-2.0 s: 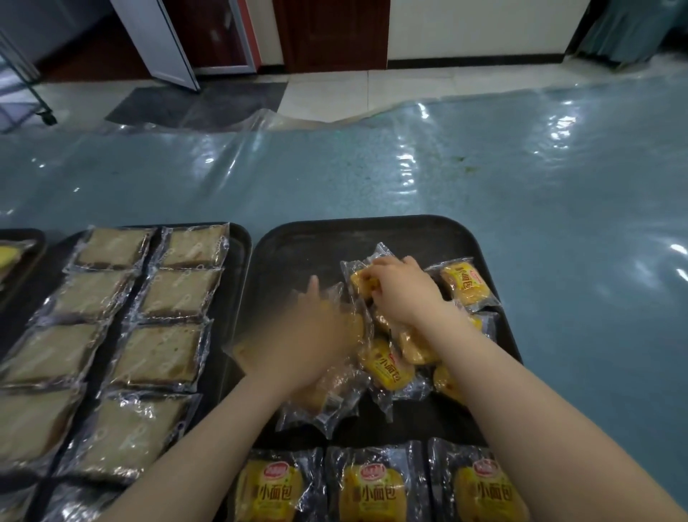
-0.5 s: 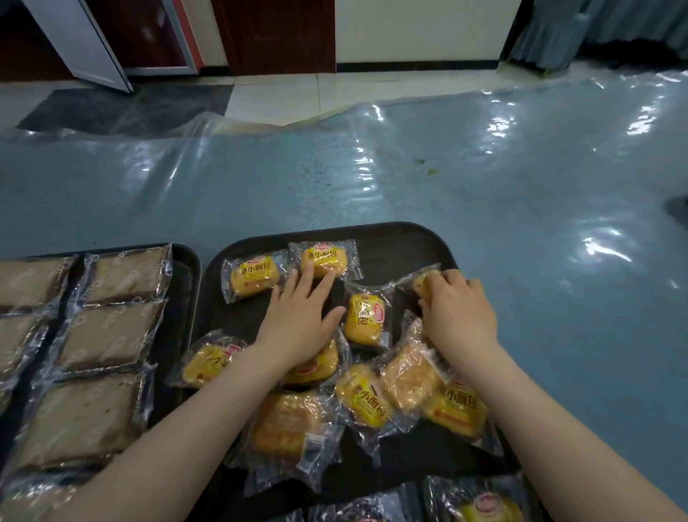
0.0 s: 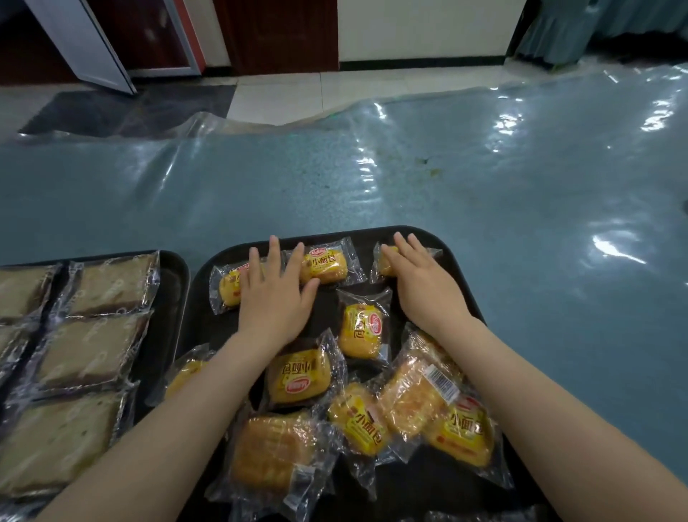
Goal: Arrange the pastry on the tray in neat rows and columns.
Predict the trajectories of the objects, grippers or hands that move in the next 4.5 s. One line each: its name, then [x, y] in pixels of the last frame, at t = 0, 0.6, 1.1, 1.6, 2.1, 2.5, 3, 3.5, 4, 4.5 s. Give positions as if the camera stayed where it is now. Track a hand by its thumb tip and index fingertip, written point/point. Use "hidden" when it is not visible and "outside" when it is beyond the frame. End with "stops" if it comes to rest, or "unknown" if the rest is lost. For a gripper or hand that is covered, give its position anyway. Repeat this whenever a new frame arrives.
yellow wrapped bun: [362, 328] [362, 328] [362, 328] [357, 328] [391, 303] [404, 293] [402, 291] [411, 296] [419, 296] [420, 294]
yellow wrapped bun: [299, 373] [299, 373] [299, 373] [305, 372] [317, 341] [326, 326] [326, 329] [318, 346] [316, 333] [330, 314]
left hand: [316, 276]/[298, 238] [323, 294]/[310, 247] [294, 300]/[283, 263] [314, 344]/[316, 300] [338, 357]/[334, 301] [336, 331]/[324, 289] [339, 326]/[324, 303] [300, 359]/[341, 344] [319, 333]/[298, 299] [354, 355]/[353, 316]
right hand: [404, 275]/[384, 238] [386, 291]/[371, 255] [389, 283]/[375, 259] [343, 331]/[368, 296] [399, 308]/[401, 274] [406, 307]/[392, 256] [388, 323]/[375, 273] [397, 316]/[390, 299] [402, 339]/[384, 298] [400, 338]/[386, 295]

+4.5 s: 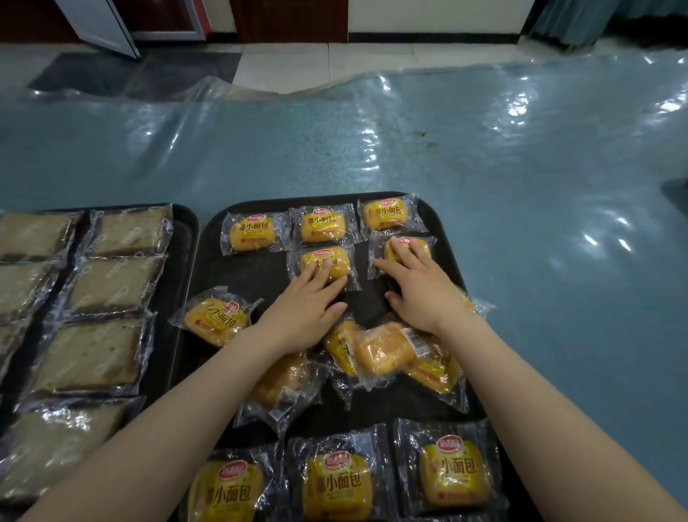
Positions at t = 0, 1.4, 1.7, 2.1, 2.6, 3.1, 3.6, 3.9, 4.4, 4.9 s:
yellow wrapped bun: [217, 320] [252, 277] [247, 277] stops
yellow wrapped bun: [279, 380] [279, 380] [279, 380] [270, 396] [207, 406] [202, 466] stops
yellow wrapped bun: hidden [282, 358] [282, 358] [282, 358] [282, 358] [290, 354] [270, 367] [274, 362] [247, 332] [245, 333]
yellow wrapped bun: [342, 344] [342, 344] [342, 344] [346, 356] [328, 323] [336, 324] [338, 324] [330, 320] [328, 316] [331, 313]
yellow wrapped bun: [464, 306] [464, 306] [464, 306] [464, 306] [464, 306] [464, 306] [464, 306] [464, 306] [464, 306] [429, 318]
left hand: [343, 300]/[345, 269] [277, 304]/[264, 259] [265, 295]/[255, 256] [278, 423]/[268, 347] [230, 379]/[230, 322] [303, 363]/[283, 330] [231, 335]/[221, 344] [292, 398]/[296, 342] [287, 355]/[275, 300] [348, 363]/[346, 307]
right hand: [386, 289]/[375, 252] [336, 302]/[330, 280] [332, 310]/[333, 297] [338, 371]/[346, 326] [331, 339]/[342, 293] [370, 337]/[344, 294] [349, 340]/[332, 314] [322, 360]/[316, 307] [353, 326]/[350, 286] [402, 336]/[405, 301]

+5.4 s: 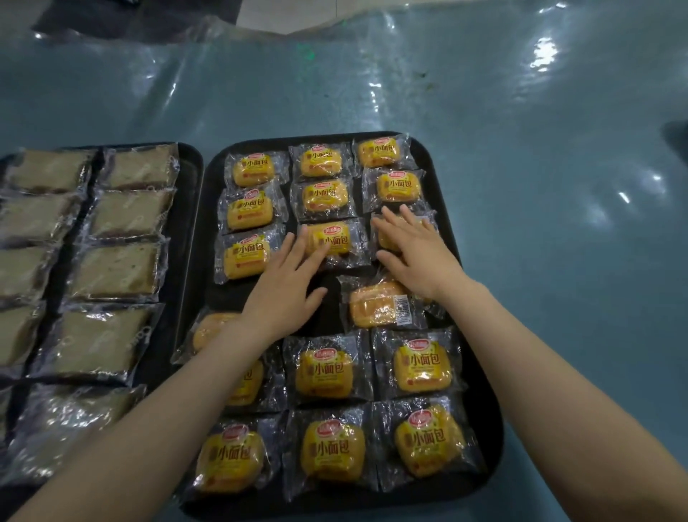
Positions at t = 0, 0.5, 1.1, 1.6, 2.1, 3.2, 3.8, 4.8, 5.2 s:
yellow wrapped bun: [216, 332] [227, 341] [225, 335] [240, 317] [242, 315] stops
yellow wrapped bun: [378, 303] [357, 270] [346, 299] [342, 287] [341, 293] [334, 296] [331, 297] [336, 305] [339, 313]
yellow wrapped bun: [416, 289] [416, 289] [416, 289] [416, 289] [416, 289] [416, 291] [414, 299] [419, 304] [426, 312]
left hand: [327, 284]/[326, 234] [219, 345]/[214, 304] [230, 346]/[218, 312] [225, 288]/[228, 299] [249, 297]/[254, 279] [361, 306]/[361, 268] [368, 309]/[357, 269] [378, 363]/[354, 304] [365, 378]/[334, 318]
right hand: [377, 251]/[374, 213] [366, 287]/[364, 254] [366, 326]/[348, 310] [348, 307]/[347, 287] [366, 315]/[351, 289] [440, 298]/[405, 271] [412, 307]/[382, 285] [394, 341]/[418, 285] [394, 371]/[413, 310]

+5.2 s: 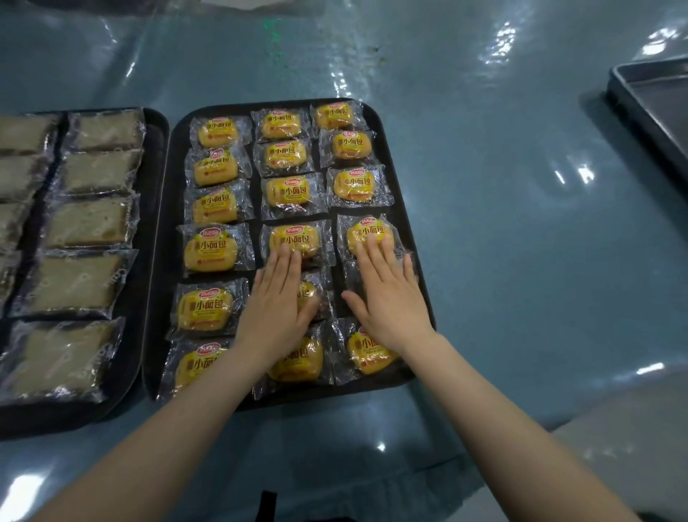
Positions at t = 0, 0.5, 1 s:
left hand: [319, 294]/[292, 248] [332, 367]/[315, 313] [334, 359]/[313, 301]
right hand: [344, 288]/[360, 239] [355, 330]/[371, 282] [351, 321]/[371, 271]

